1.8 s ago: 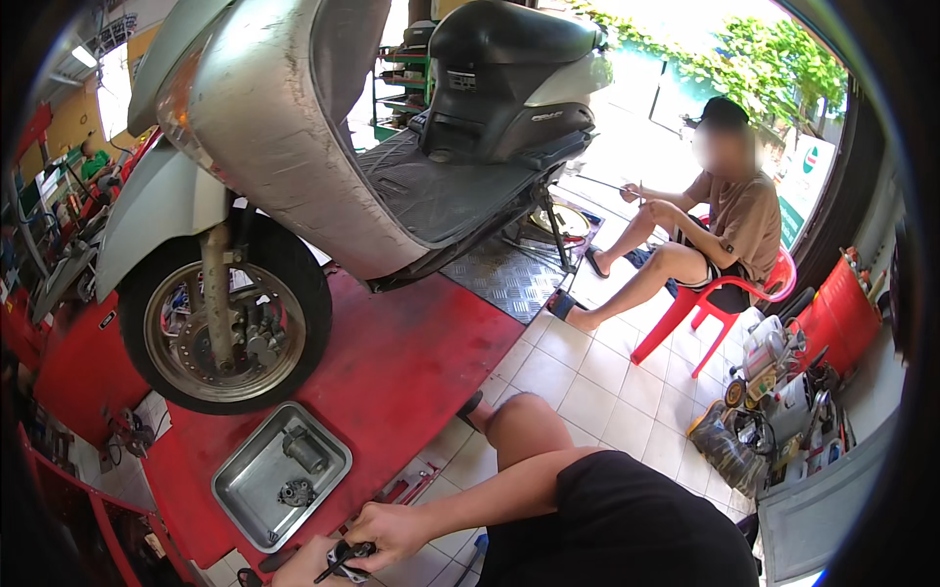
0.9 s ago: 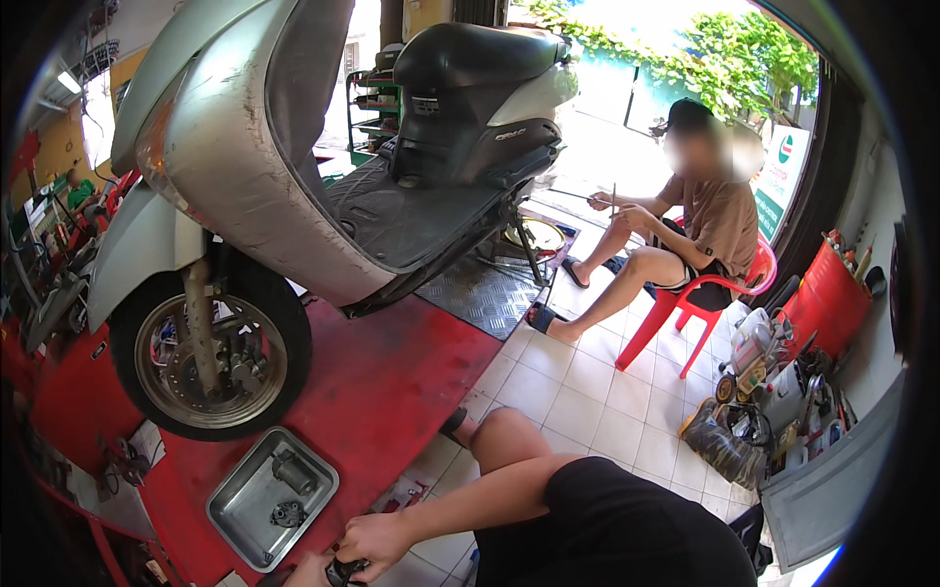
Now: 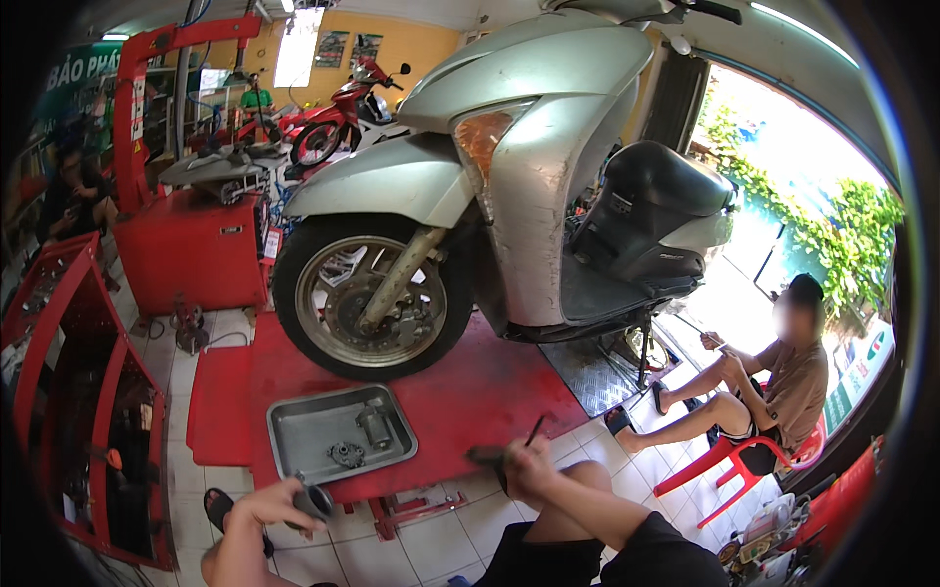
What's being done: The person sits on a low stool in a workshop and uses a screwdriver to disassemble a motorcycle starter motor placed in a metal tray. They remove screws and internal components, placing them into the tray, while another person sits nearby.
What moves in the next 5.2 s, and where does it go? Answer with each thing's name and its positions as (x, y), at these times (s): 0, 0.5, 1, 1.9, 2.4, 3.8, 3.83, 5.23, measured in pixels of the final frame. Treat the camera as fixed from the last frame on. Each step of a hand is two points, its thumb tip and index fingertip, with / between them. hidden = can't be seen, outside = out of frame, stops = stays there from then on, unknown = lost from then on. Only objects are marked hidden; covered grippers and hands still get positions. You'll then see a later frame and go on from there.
long black screwdriver shaft: (530, 437) (470, 412) (310, 422) (385, 430) (488, 402) (469, 406) (467, 408) (348, 450)
cylindrical starter motor housing: (313, 502) (282, 471) (223, 448) (269, 444) (278, 419) (296, 418) stops
starter motor armature: (491, 458) (435, 408) (291, 429) hidden hidden hidden hidden (281, 423)
starter motor end cap with brush holder: (347, 455) (347, 455) (347, 455) (347, 455) (347, 455) (340, 449) (339, 443) (294, 450)
left hand: (323, 531)/(322, 522) (298, 464)/(294, 465) (238, 423)/(241, 428) (272, 427)/(278, 430) (305, 427)/(274, 403) (324, 463)/(335, 438) (327, 458)/(334, 431) (302, 464)/(293, 454)
right hand: (502, 453)/(498, 464) (451, 396)/(456, 420) (296, 414)/(301, 435) (386, 444)/(383, 439) (487, 417)/(478, 416) (470, 420)/(464, 418) (468, 421)/(462, 420) (356, 451)/(363, 453)

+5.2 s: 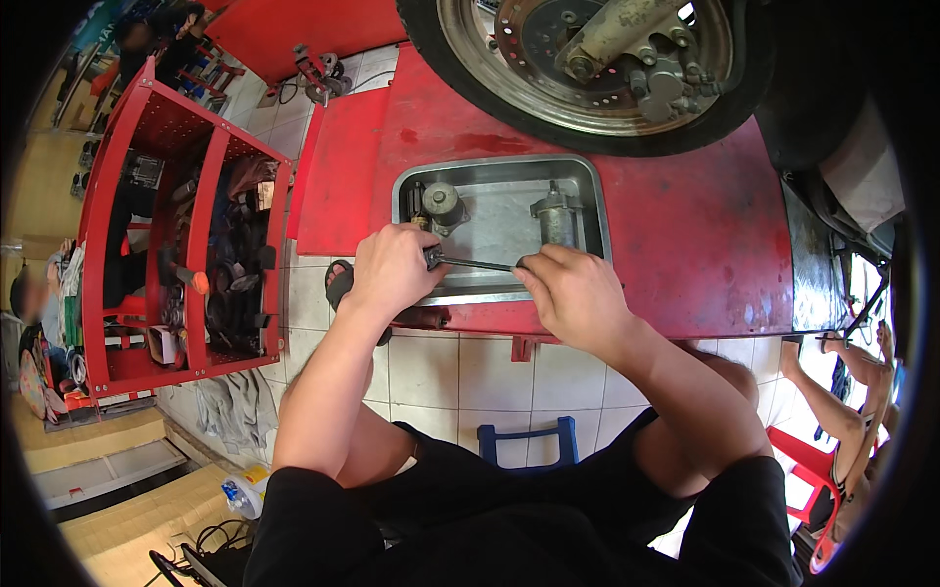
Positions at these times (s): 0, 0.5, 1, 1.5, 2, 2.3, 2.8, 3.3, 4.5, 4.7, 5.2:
long black screwdriver shaft: (514, 269) (521, 271) (523, 271) (540, 269) (558, 276) (553, 271) (527, 273) (516, 272) (510, 264) (512, 273) (506, 276)
starter motor end cap with brush holder: (429, 257) (435, 259) (438, 257) (449, 255) (470, 269) (462, 273) (441, 268) (427, 276) (421, 271) (417, 279) (412, 284)
left hand: (443, 266)/(434, 249) (445, 267)/(435, 250) (450, 267)/(442, 251) (457, 263)/(450, 247) (472, 280)/(458, 269) (466, 283)/(452, 269) (444, 283)/(432, 267) (432, 293)/(420, 271) (425, 288)/(401, 270) (416, 291)/(389, 273) (414, 292)/(386, 277)
right hand: (526, 275)/(535, 277) (530, 279)/(538, 281) (531, 282)/(539, 282) (542, 275)/(545, 275) (560, 278)/(565, 283) (551, 274)/(555, 271) (519, 280)/(536, 273) (512, 287)/(517, 274) (502, 273)/(506, 265) (510, 282)/(510, 276) (511, 291)/(507, 285)

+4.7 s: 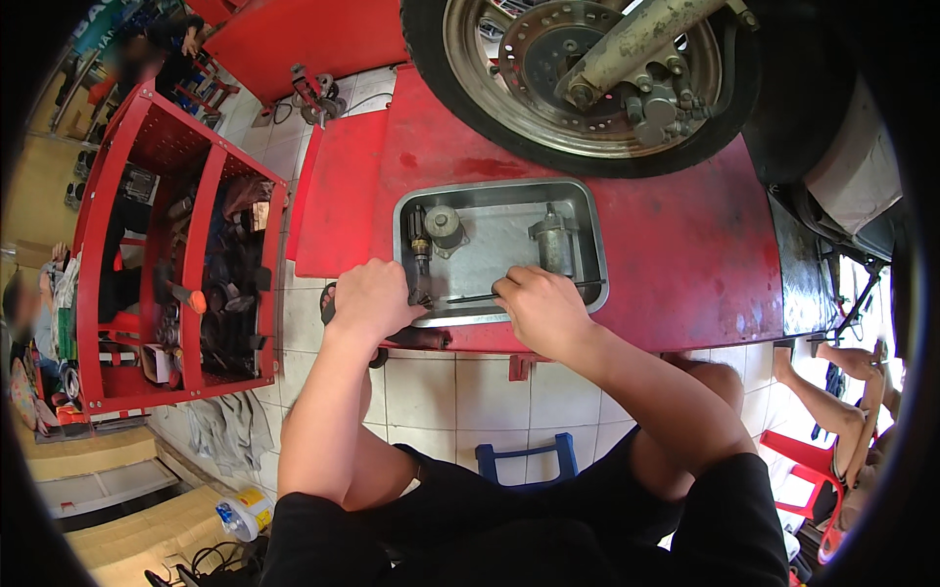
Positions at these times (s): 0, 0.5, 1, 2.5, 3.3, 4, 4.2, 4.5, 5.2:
long black screwdriver shaft: (511, 293) (505, 297) (497, 292) (517, 289) (516, 287) (511, 289) (509, 297) (507, 299) (526, 280)
starter motor end cap with brush holder: (419, 301) (414, 305) (410, 298) (422, 278) (416, 275) (420, 276) (428, 278) (429, 285) (426, 274)
left hand: (417, 313)/(389, 296) (415, 314)/(387, 299) (412, 312)/(391, 297) (434, 281)/(426, 265) (429, 278)/(421, 260) (427, 278)/(421, 259) (430, 283)/(424, 267) (432, 293)/(422, 277) (430, 278)/(422, 255)
right hand: (509, 302)/(510, 296) (511, 311)/(506, 305) (504, 307)/(494, 301) (509, 297)/(514, 292) (507, 295)/(510, 289) (506, 297)/(505, 295) (506, 301)/(506, 307) (512, 305)/(505, 302) (515, 285)/(514, 274)

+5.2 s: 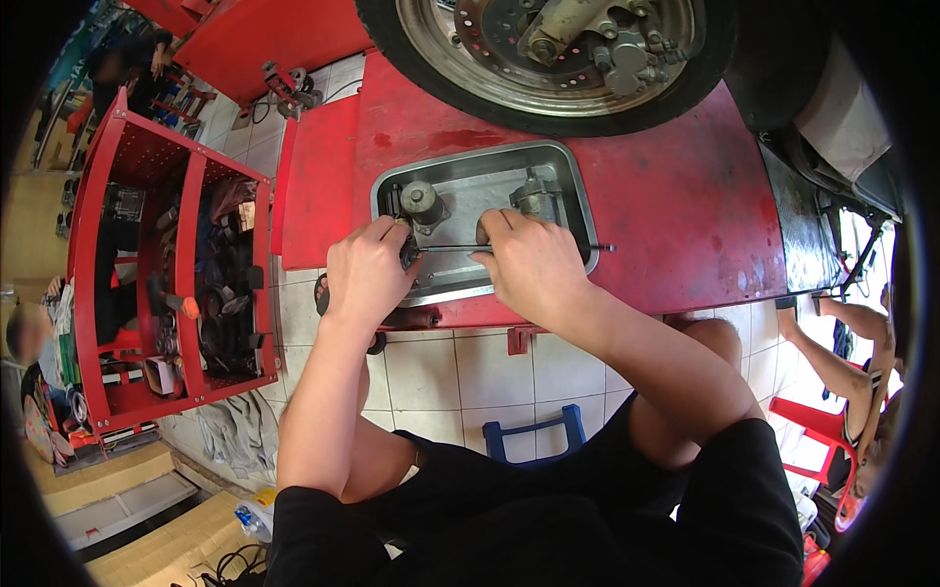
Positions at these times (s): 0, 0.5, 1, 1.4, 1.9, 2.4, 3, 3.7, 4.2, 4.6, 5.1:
long black screwdriver shaft: (511, 248) (518, 240) (526, 238) (491, 237) (483, 256) (495, 251) (502, 244) (454, 248) (504, 234) (581, 325) (589, 361)
starter motor end cap with brush holder: (408, 252) (415, 255) (421, 259) (416, 263) (435, 289) (439, 290) (441, 287) (367, 253) (370, 246) (387, 245) (437, 298)
left hand: (412, 256)/(402, 232) (422, 260)/(409, 237) (433, 267)/(413, 245) (450, 284)/(433, 263) (472, 329)/(467, 293) (472, 327)/(462, 292) (472, 325)/(454, 294) (380, 274)/(359, 263) (384, 264)/(361, 254) (411, 262)/(385, 241) (460, 317)/(438, 294)
right hand: (499, 255)/(498, 243) (506, 250)/(497, 232) (515, 247)/(509, 235) (473, 267)/(480, 240) (451, 293)/(462, 274) (454, 297)/(467, 281) (458, 282)/(463, 272) (430, 263)/(447, 245) (493, 238)/(473, 238) (553, 347)/(554, 332) (561, 377)/(555, 355)

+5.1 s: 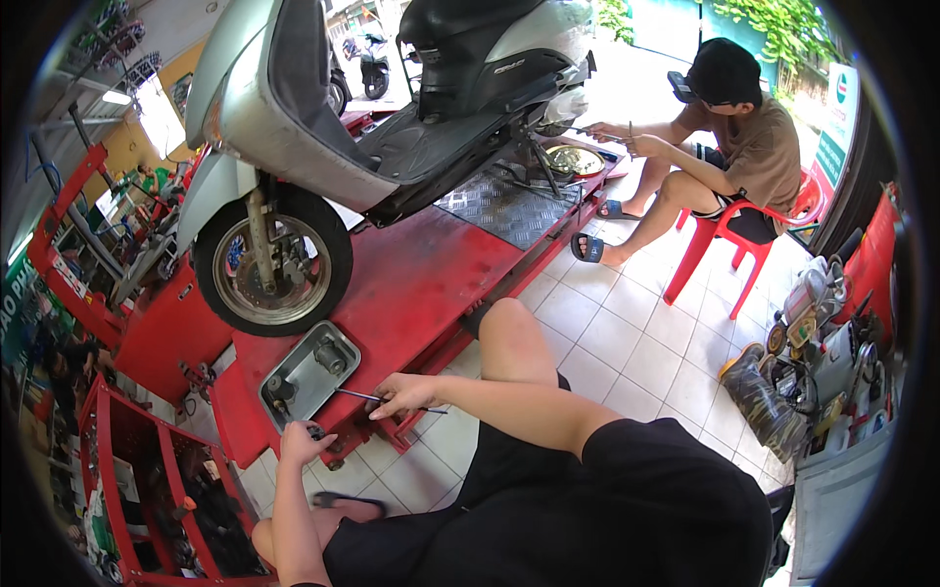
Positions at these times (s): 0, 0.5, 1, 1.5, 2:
long black screwdriver shaft: (391, 401) (419, 378) (416, 406) (394, 435) (376, 424)
starter motor end cap with brush holder: (314, 433) (356, 439) (380, 455) (380, 474) (393, 460)
left hand: (332, 436)/(316, 433) (375, 453)/(359, 451) (394, 475)/(382, 462) (387, 487)/(378, 483) (395, 472)/(398, 456)
right hand: (374, 415)/(375, 413) (408, 391)/(395, 384) (395, 414)/(392, 412) (390, 450)/(387, 447) (376, 434)/(374, 436)

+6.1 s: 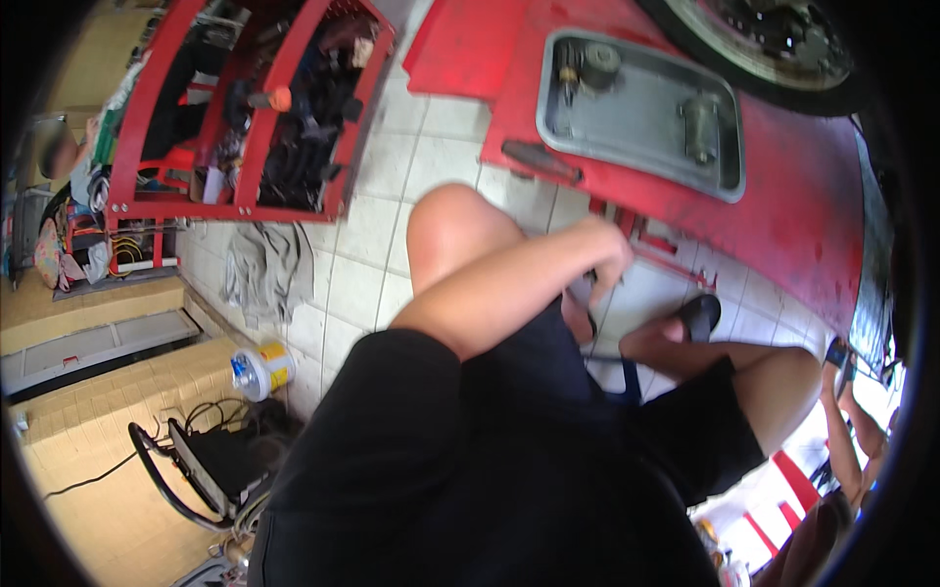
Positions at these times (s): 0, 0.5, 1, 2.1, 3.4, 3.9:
long black screwdriver shaft: hidden hidden hidden (789, 341) (791, 252) (793, 248)
starter motor end cap with brush holder: hidden hidden hidden (596, 188) (576, 81) (590, 85)
left hand: (588, 297)/(597, 265) (584, 286)/(593, 258) (583, 287)/(588, 260) (615, 217)/(612, 209) (577, 112)/(584, 78) (597, 113)/(596, 67)

